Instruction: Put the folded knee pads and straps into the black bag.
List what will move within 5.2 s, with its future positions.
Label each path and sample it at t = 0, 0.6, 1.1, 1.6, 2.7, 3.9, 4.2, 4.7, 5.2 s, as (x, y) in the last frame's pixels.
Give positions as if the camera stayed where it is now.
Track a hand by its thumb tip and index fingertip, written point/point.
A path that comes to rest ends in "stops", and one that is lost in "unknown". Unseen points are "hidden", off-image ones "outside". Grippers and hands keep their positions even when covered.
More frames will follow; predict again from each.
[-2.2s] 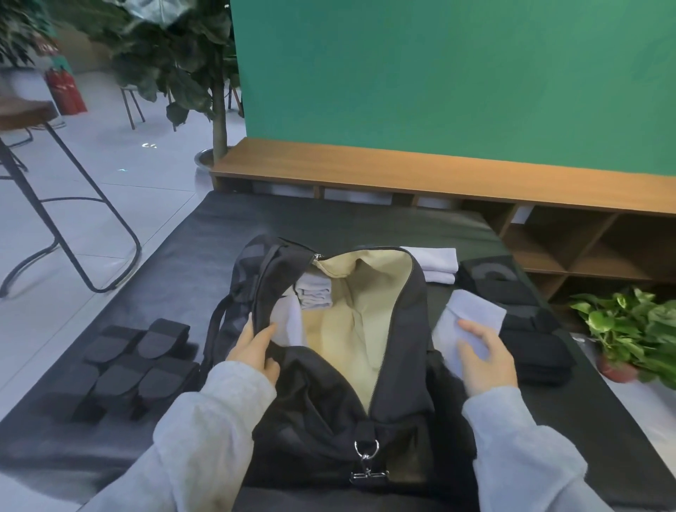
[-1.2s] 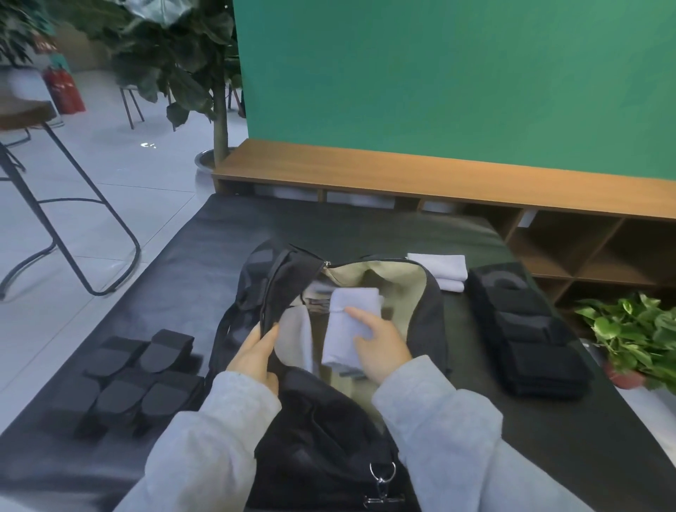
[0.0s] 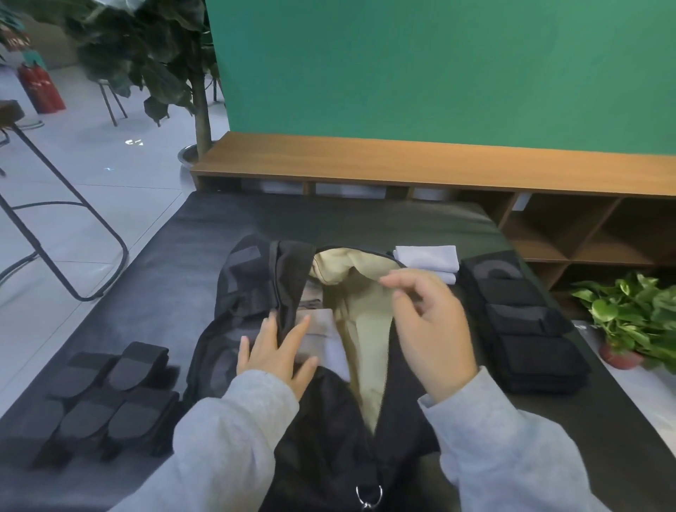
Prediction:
black duffel bag with beige lining: (322, 375) (320, 370) (320, 370) (320, 370) (320, 370) (323, 360) (325, 355) (331, 351) (332, 351)
folded light gray knee pad: (428, 262) (428, 262) (423, 258) (420, 255) (423, 283) (333, 331) (350, 325) (349, 280) (353, 276)
left hand: (312, 347)/(307, 305) (296, 354)/(300, 315) (297, 358)/(300, 318) (297, 358)/(297, 317) (364, 312)/(346, 298) (319, 338)/(333, 332) (333, 330)/(351, 323) (350, 298)/(339, 270) (347, 312)/(370, 282)
right hand: (396, 290)/(377, 280) (422, 282)/(429, 277) unknown

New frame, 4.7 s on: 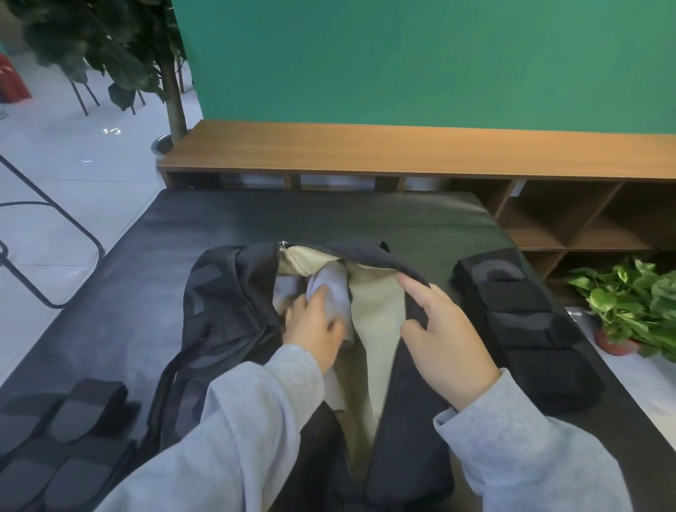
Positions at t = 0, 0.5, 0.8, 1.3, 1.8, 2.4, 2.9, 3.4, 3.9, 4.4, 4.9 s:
black duffel bag with beige lining: (315, 378) (315, 378) (314, 380) (309, 385) (314, 401) (299, 407) stops
folded light gray knee pad: (332, 296) (337, 292) (331, 292) (326, 302) (347, 335) stops
folded black knee pad: (553, 378) (553, 378) (553, 378) (553, 378) (553, 378) (553, 378) (548, 376) (548, 374) (548, 379) (520, 415) (539, 366)
left hand: (335, 315)/(322, 281) (332, 329)/(357, 295) (327, 318)/(340, 278) (330, 329)/(334, 282) (331, 405)/(341, 378) (328, 427)/(347, 393) (326, 427)/(345, 386) (326, 429)/(346, 387) (325, 428)/(345, 387) (327, 420)/(348, 373) (395, 422)/(397, 359)
right hand: (408, 312)/(393, 260) (412, 318)/(400, 266) (414, 326)/(397, 277) (410, 331)/(397, 281) (445, 361)/(436, 312) (518, 400)/(521, 364) (523, 386)/(536, 363) (536, 392)/(538, 369) (518, 380)/(530, 374) (533, 439)/(519, 408) (544, 380)/(561, 348)

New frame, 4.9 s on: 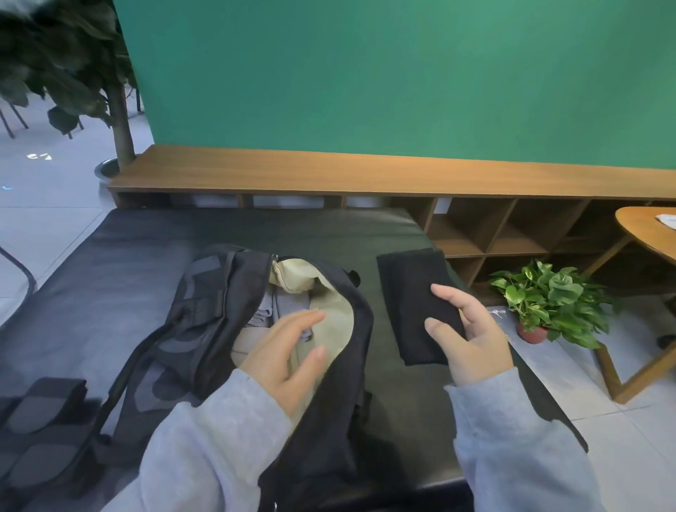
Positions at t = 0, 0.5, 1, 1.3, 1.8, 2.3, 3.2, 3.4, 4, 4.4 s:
folded black knee pad: (419, 306) (298, 325) (263, 350) (292, 350) (315, 344) (304, 368) stops
folded black knee pad with gray patch: (440, 308) (440, 308) (440, 308) (440, 308) (440, 308) (440, 308) (440, 308) (440, 309) (439, 311) (425, 323)
left hand: (323, 350)/(324, 309) (310, 351)/(290, 290) (258, 361)/(275, 331) (290, 369)/(297, 332) (307, 368)/(323, 328) (301, 374)/(294, 334) (292, 361)/(286, 345) (294, 363)/(287, 347) stops
right hand: (426, 318)/(429, 290) (311, 352)/(310, 318) (346, 344)/(339, 317) (349, 347)/(342, 319) (370, 342)/(353, 310) (366, 345)/(353, 310) (424, 320)/(442, 302) (434, 312)/(443, 304) (429, 324)/(439, 305) (421, 327)/(426, 310)

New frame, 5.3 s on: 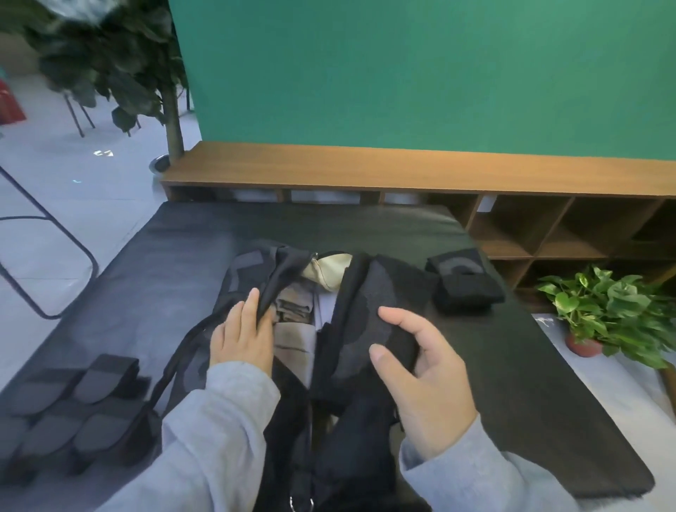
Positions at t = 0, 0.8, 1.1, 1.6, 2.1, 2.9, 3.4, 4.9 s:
black duffel bag with beige lining: (296, 378) (299, 376) (299, 381) (302, 383) (280, 388) (285, 387) (283, 383) (291, 369)
folded black knee pad with gray patch: (372, 327) (348, 352) (331, 354) (301, 360) (280, 341) (229, 347) (241, 322) hidden
left hand: (266, 365)/(268, 306) (227, 353)/(230, 306) (242, 342)/(258, 302) (222, 398)/(238, 371) (169, 346)/(189, 354) (194, 358)/(187, 300) (204, 363)/(216, 292) (261, 361)/(276, 314)
right hand: (369, 348)/(369, 317) (360, 367)/(352, 344) (345, 366)/(338, 342) (315, 372)/(305, 349) (292, 342)/(290, 316) (243, 352)/(237, 327) (228, 352)/(227, 322) (448, 324)/(466, 297)

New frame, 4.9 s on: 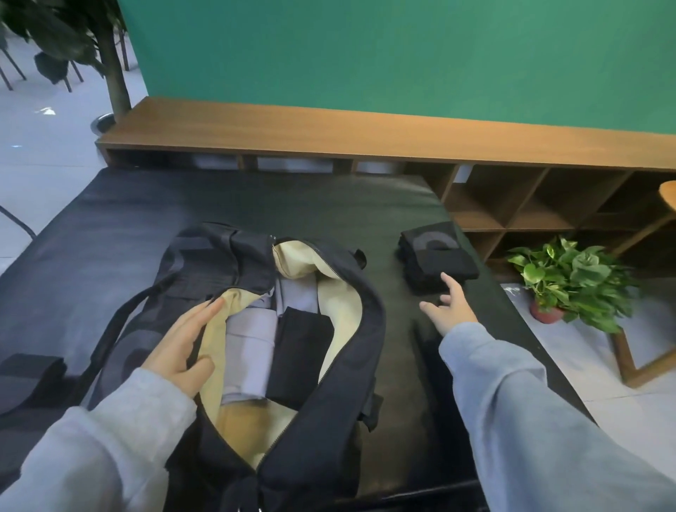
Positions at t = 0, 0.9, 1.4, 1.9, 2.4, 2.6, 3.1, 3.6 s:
black duffel bag with beige lining: (245, 364) (248, 362) (249, 360) (247, 364) (243, 371) (245, 375) (252, 376) (231, 374)
folded black knee pad: (445, 266) (448, 265) (444, 267) (419, 312) (407, 321) (409, 300) (273, 325) (244, 321)
left hand: (209, 357)/(227, 301) (210, 360)/(232, 297) (209, 357)/(233, 297) (205, 355)/(225, 301) (197, 351)/(220, 293) (195, 345)/(223, 290) (149, 306)/(152, 236) (121, 302)/(125, 214)
right hand: (421, 303)/(440, 274) (415, 286)/(432, 254) (405, 291)/(425, 270) (392, 333)/(402, 333) (411, 344)/(389, 313) (400, 312)/(386, 279) (278, 327)/(246, 295) (249, 324)/(232, 291)

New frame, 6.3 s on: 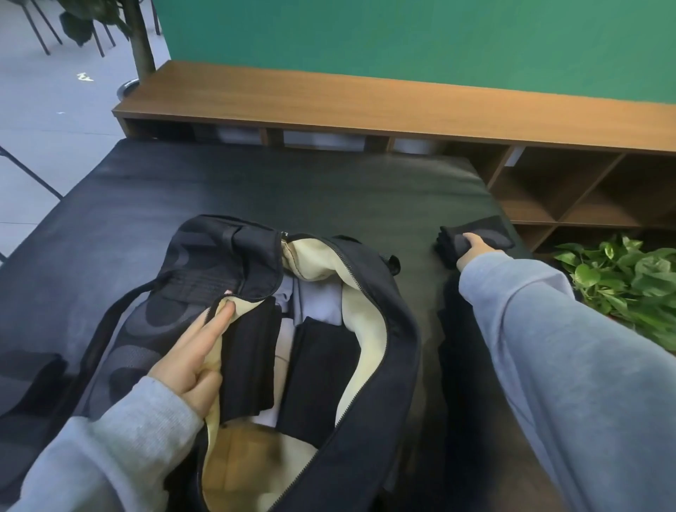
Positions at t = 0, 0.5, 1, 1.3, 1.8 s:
black duffel bag with beige lining: hidden hidden (257, 392) (259, 409) (257, 419)
folded black knee pad with gray patch: (475, 241) (474, 244) (454, 317) (443, 358) (478, 348)
right hand: (463, 261)/(468, 230) (462, 269)/(460, 247) (457, 348)/(431, 324) (432, 384)/(423, 380) (453, 359)/(453, 335)

